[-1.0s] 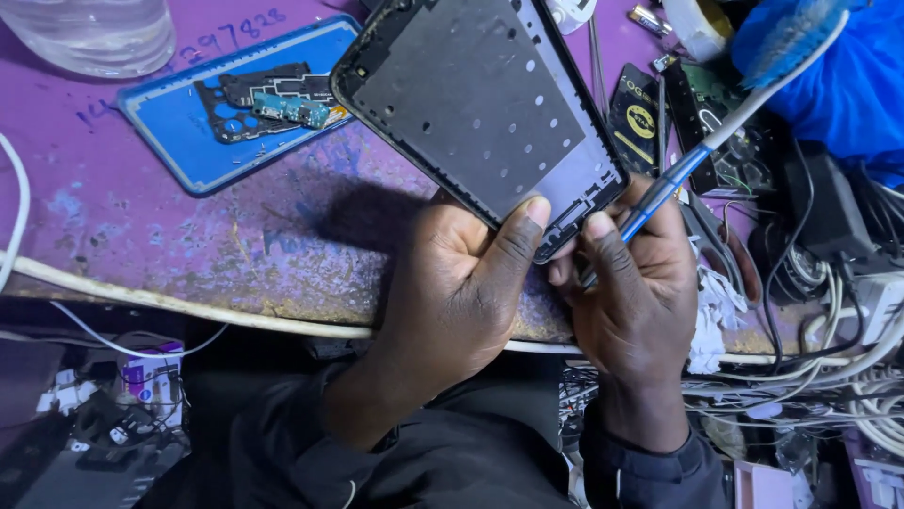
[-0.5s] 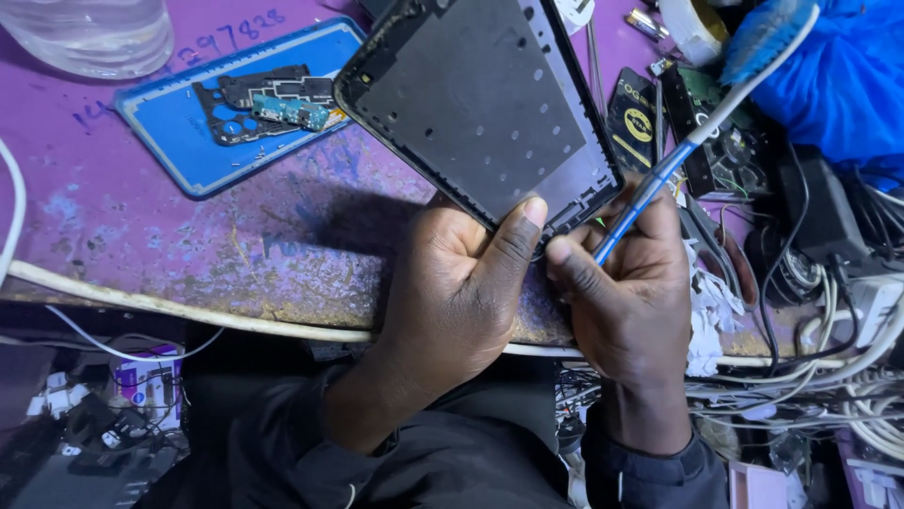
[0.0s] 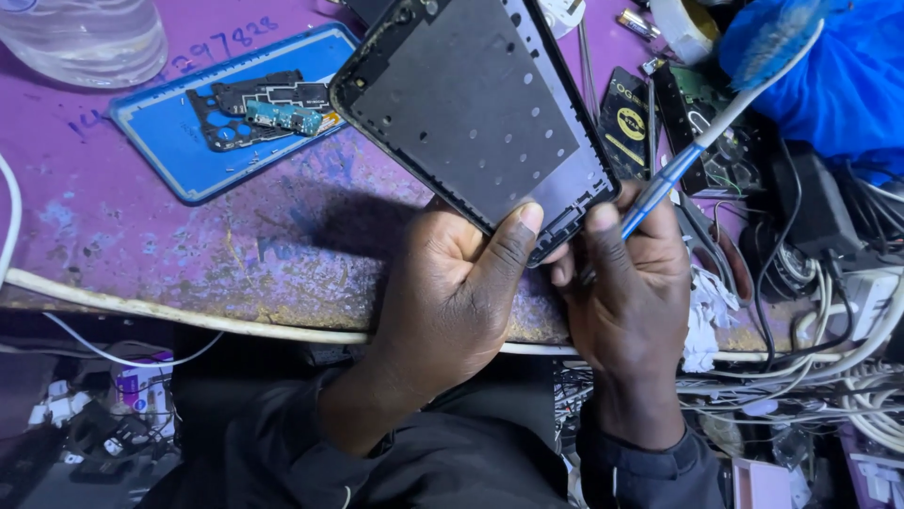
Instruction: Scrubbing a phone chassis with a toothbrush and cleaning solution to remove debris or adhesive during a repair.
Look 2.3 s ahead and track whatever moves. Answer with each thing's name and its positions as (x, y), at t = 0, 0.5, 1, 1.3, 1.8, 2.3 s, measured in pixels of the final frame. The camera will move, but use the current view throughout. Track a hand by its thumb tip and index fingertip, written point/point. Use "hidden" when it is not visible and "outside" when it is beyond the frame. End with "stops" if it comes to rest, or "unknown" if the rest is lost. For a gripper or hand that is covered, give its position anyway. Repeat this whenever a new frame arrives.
black phone chassis: (475, 117) (469, 117) (480, 130) (483, 135) (481, 191) (501, 275)
blue and white toothbrush: (702, 143) (727, 160) (720, 152) (708, 145) (701, 150) (704, 152)
left hand: (536, 208)/(472, 289) (534, 214)/(470, 300) (545, 235)/(531, 285) (553, 238)/(567, 259) (562, 269)/(575, 256) (558, 284)/(560, 249)
right hand: (597, 211)/(606, 205) (639, 220)/(611, 195) (601, 229)/(610, 209) (603, 228)/(610, 207) (613, 226)/(607, 224) (608, 229)/(604, 220)

